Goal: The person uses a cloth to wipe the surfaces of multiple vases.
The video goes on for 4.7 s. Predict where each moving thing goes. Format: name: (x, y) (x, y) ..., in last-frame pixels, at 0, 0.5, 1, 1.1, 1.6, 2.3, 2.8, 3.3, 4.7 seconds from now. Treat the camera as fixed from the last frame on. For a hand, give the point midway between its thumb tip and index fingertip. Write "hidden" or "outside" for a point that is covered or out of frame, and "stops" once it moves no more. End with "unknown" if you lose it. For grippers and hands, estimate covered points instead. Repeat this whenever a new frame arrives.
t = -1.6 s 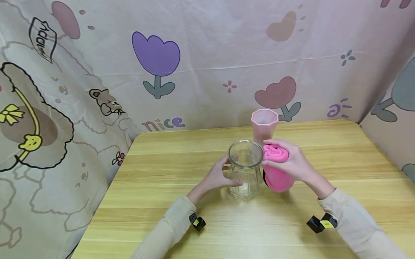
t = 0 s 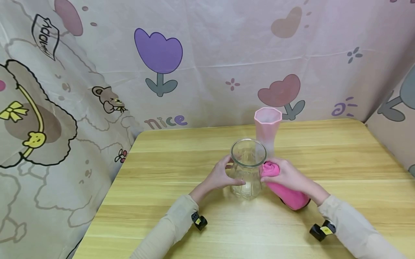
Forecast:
rolled pink cloth: (285, 186) (281, 173) (281, 166) (280, 166) (276, 177) (287, 193) (287, 189) (278, 175) (283, 172)
right hand: (258, 172) (262, 154) (267, 147) (267, 147) (258, 160) (258, 180) (259, 176) (259, 158) (272, 152)

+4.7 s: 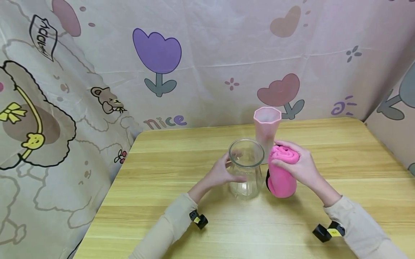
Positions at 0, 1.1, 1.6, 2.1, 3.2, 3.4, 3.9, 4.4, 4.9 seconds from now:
rolled pink cloth: (283, 172) (275, 169) (271, 177) (281, 189) (277, 183) (274, 177) (277, 169) (272, 178) (279, 187)
right hand: (272, 151) (261, 154) (254, 162) (253, 174) (254, 167) (255, 157) (262, 149) (254, 162) (255, 173)

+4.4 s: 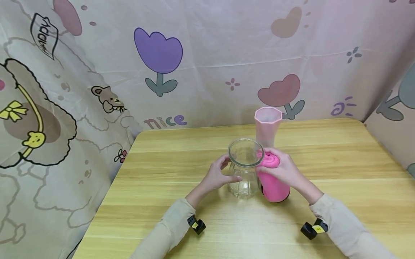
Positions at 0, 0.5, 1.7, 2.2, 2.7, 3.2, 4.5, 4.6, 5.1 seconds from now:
rolled pink cloth: (273, 178) (280, 187) (279, 184) (275, 175) (277, 172) (283, 171) (283, 177) (282, 178) (277, 166)
right hand: (255, 161) (256, 173) (257, 170) (256, 157) (263, 153) (271, 153) (268, 159) (267, 160) (264, 153)

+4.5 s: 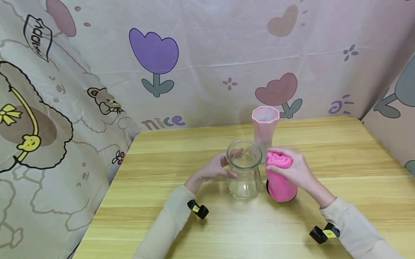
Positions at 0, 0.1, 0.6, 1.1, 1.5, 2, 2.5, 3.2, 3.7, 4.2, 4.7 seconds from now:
rolled pink cloth: (281, 177) (280, 178) (275, 166) (272, 173) (274, 183) (284, 197) (285, 198) (274, 177) (275, 173) (274, 171) (271, 182)
left hand: (237, 165) (236, 165) (233, 171) stops
right hand: (265, 158) (265, 159) (262, 153) (257, 157) (254, 168) (256, 180) (254, 181) (257, 156) (262, 153) (261, 153) (254, 166)

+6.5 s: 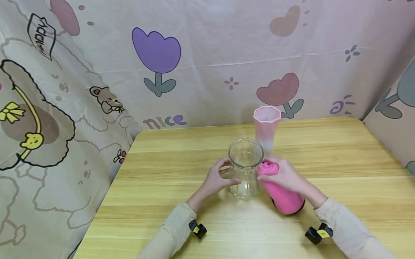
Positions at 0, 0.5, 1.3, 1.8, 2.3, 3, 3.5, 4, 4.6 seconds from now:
rolled pink cloth: (281, 189) (276, 178) (274, 182) (279, 188) (285, 199) (288, 186) (280, 178) (278, 176) (273, 177)
right hand: (256, 169) (258, 156) (255, 167) (255, 172) (255, 181) (264, 167) (266, 162) (265, 161) (256, 159)

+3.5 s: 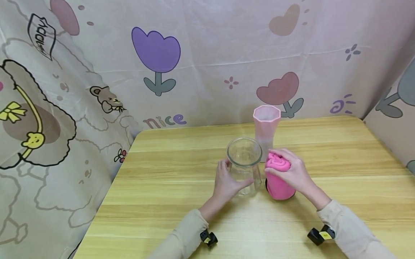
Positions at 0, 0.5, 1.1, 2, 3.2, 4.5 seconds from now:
rolled pink cloth: (279, 177) (277, 175) (272, 176) (277, 190) (273, 181) (273, 183)
left hand: (240, 170) (234, 170) (231, 172) stops
right hand: (265, 161) (264, 161) (255, 159) (253, 172) (253, 163) (253, 166)

